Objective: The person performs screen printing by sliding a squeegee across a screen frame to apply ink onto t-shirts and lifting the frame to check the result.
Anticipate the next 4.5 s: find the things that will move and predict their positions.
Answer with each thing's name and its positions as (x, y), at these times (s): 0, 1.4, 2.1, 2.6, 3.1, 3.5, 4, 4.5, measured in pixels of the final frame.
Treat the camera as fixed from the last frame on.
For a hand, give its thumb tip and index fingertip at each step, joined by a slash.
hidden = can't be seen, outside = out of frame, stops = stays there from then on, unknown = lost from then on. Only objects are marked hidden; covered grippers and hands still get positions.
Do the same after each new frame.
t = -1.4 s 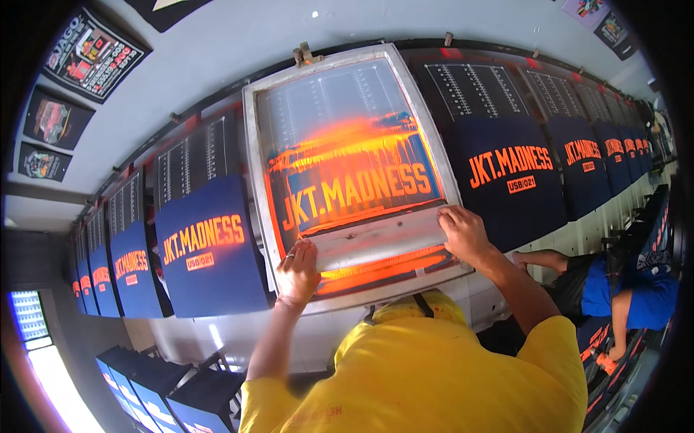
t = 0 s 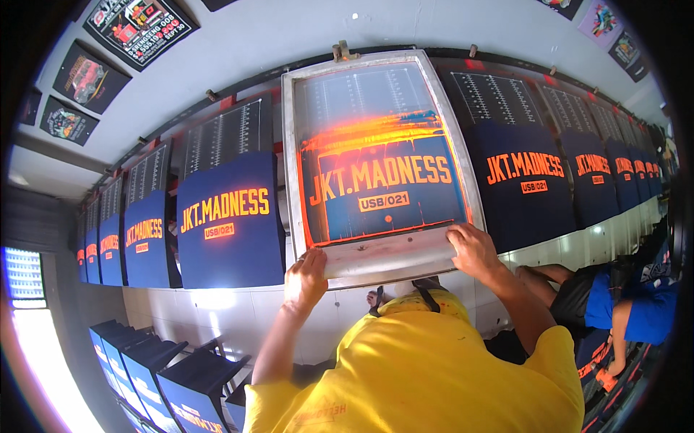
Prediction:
wide metal squeegee: (386, 258) (374, 148) (396, 277) (407, 274) stops
left hand: (315, 268)/(322, 257) (293, 170)/(302, 159) (326, 309)/(335, 293) (324, 301)/(304, 280) (302, 260)/(303, 259) (300, 246)/(297, 247) (300, 248)/(300, 253) (296, 255)/(304, 261)
right hand: (458, 246)/(452, 238) (464, 144)/(462, 138) (460, 293)/(464, 278) (499, 261)/(508, 242) (500, 222)/(500, 221) (497, 208)/(496, 207) (495, 212)/(494, 209) (498, 220)/(497, 216)

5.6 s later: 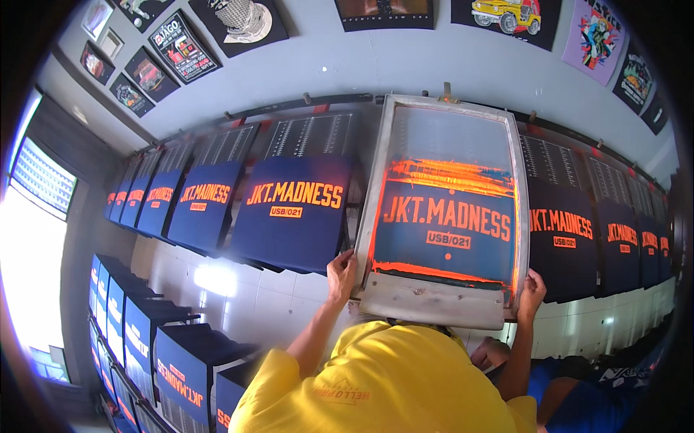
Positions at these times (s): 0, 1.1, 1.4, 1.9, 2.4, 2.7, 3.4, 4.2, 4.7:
metal screen printing frame: (449, 204) (444, 196) (444, 191) (445, 187) (443, 190) (435, 195) (413, 202) (428, 189) (430, 191)
wide metal squeegee: (433, 302) (433, 302) (433, 302) (433, 302) (433, 302) (433, 302) (420, 279) (442, 209) (435, 172)
left hand: (353, 257)/(353, 251) (353, 251)/(352, 247) (353, 247)/(352, 242) (351, 244)/(348, 239) (352, 247)/(350, 242) (352, 248)/(348, 245) (390, 323)/(394, 323) (420, 297)/(420, 308) (421, 301)/(422, 309)
right hand: (528, 278)/(528, 270) (521, 262)/(521, 255) (520, 258)/(521, 252) (519, 253)/(518, 248) (518, 255)/(517, 251) (517, 256)/(519, 247) (443, 303)/(436, 283) (454, 214)/(459, 204) (446, 176)/(446, 165)

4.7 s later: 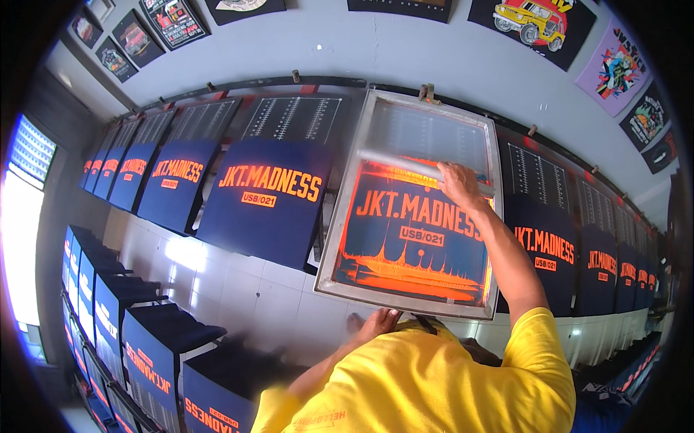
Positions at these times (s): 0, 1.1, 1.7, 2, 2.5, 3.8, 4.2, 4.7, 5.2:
wide metal squeegee: (425, 171) (429, 228) (434, 194) (424, 251) (416, 288) (421, 287) (421, 287) (423, 282) (425, 278)
left hand: (396, 310)/(397, 317) (393, 304)/(389, 316) (395, 303)/(392, 313) (397, 301)/(391, 311) (398, 307)/(396, 313) (327, 248)/(327, 243) (329, 246)/(324, 242) (363, 286)/(379, 270) (367, 272)/(377, 262)
right hand: (438, 180)/(440, 168) (448, 239)/(454, 229) (454, 201)/(457, 196) (445, 264)/(450, 251) (421, 315)/(436, 293) (501, 273)/(502, 266) (498, 273)/(502, 266) (478, 305)/(476, 282) (479, 298)/(483, 287)

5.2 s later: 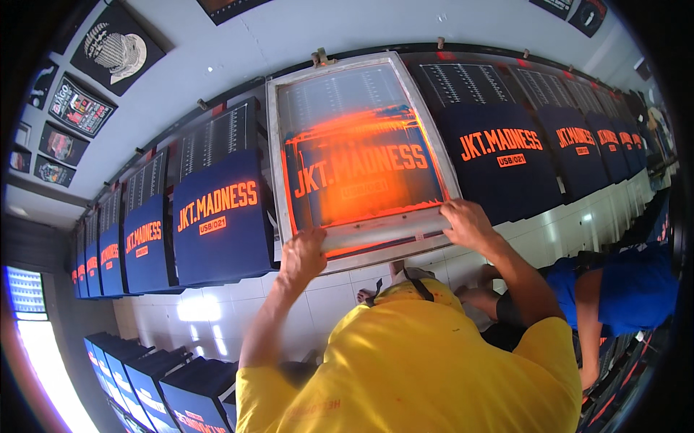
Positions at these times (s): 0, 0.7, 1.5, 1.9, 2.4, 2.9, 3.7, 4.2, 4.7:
metal screen printing frame: (358, 157) (358, 157) (358, 157) (358, 157) (358, 157) (358, 157) (358, 157) (358, 157) (382, 154)
wide metal squeegee: (382, 229) (380, 213) (339, 108) (327, 179) (315, 177) (297, 96) (251, 168) (376, 225) (398, 224)
left hand: (318, 249)/(322, 235) (316, 235)/(322, 222) (290, 139)/(296, 132) (283, 215)/(282, 205) (283, 222)/(287, 211) (271, 150)/(275, 142) (252, 197)/(257, 187) (334, 247)/(337, 232) (348, 239)/(338, 220)
right hand: (447, 227)/(445, 213) (447, 211)/(442, 203) (406, 108)/(404, 105) (415, 179)/(412, 172) (411, 196)/(404, 189) (385, 121)/(382, 116) (411, 161)/(406, 153) (433, 229)/(433, 217) (456, 204)/(463, 191)

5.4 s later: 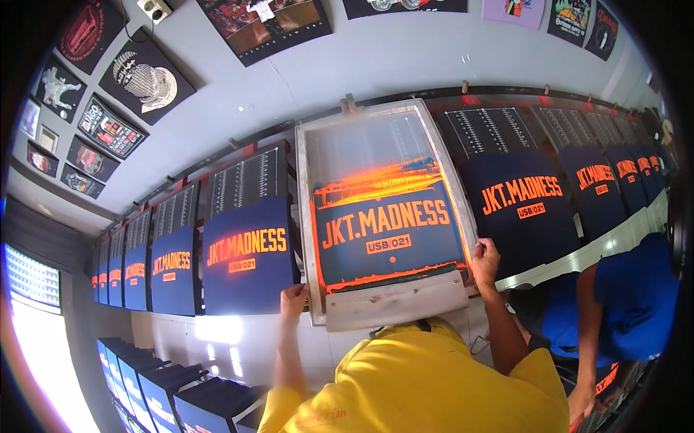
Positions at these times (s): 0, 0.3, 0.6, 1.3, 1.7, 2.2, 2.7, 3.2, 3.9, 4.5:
metal screen printing frame: (384, 210) (378, 211) (398, 204) (433, 206) (448, 212) (452, 217) (446, 213) (456, 226) (463, 241) (450, 221)
wide metal squeegee: (397, 301) (397, 301) (395, 305) (346, 259) (343, 251) (344, 250) (348, 242) (356, 250) (362, 264) (359, 242)
left hand: (306, 285)/(309, 287) (298, 284)/(303, 286) (303, 274)/(306, 274) (314, 220)/(316, 220) (323, 214)/(327, 213) (327, 214)/(329, 215) (323, 212)/(327, 214) (331, 217)/(335, 218) (336, 226)/(341, 223) (326, 213)/(330, 213)
right hand: (479, 245)/(479, 241) (473, 242)/(474, 239) (493, 254)/(492, 251) (492, 301)/(495, 295) (492, 315)/(497, 310) (496, 321)/(498, 316) (491, 316)/(492, 313) (492, 332)/(495, 329) (493, 354)/(497, 350) (489, 328)/(491, 324)

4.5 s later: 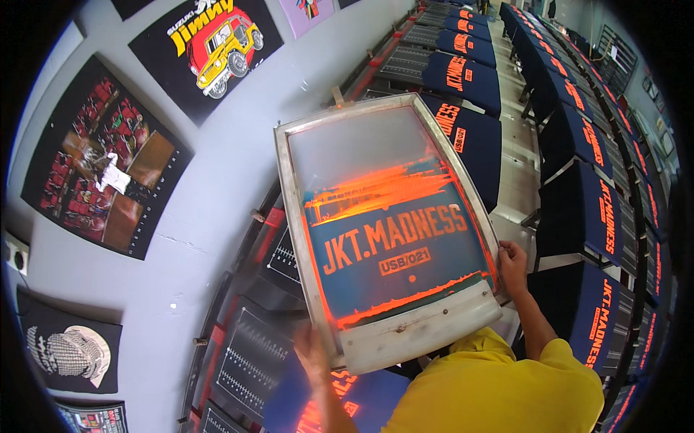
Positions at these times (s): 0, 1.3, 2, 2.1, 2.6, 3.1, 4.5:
metal screen printing frame: (388, 225) (478, 197) (454, 176) (452, 171) (418, 169) (365, 222) (360, 235)
wide metal squeegee: (421, 328) (493, 297) (482, 267) (482, 260) (471, 247) (446, 264) (444, 273)
left hand: (315, 327)/(316, 323) (419, 277)/(410, 272) (402, 255)/(394, 254) (402, 250)/(395, 249) (393, 266)/(386, 266) (383, 334)/(377, 337) (384, 347)/(386, 350)
right hand: (501, 248)/(498, 244) (562, 245)/(559, 240) (542, 208)/(538, 205) (541, 200)/(536, 197) (509, 171)/(504, 169) (444, 175)/(438, 175) (435, 183)/(432, 182)

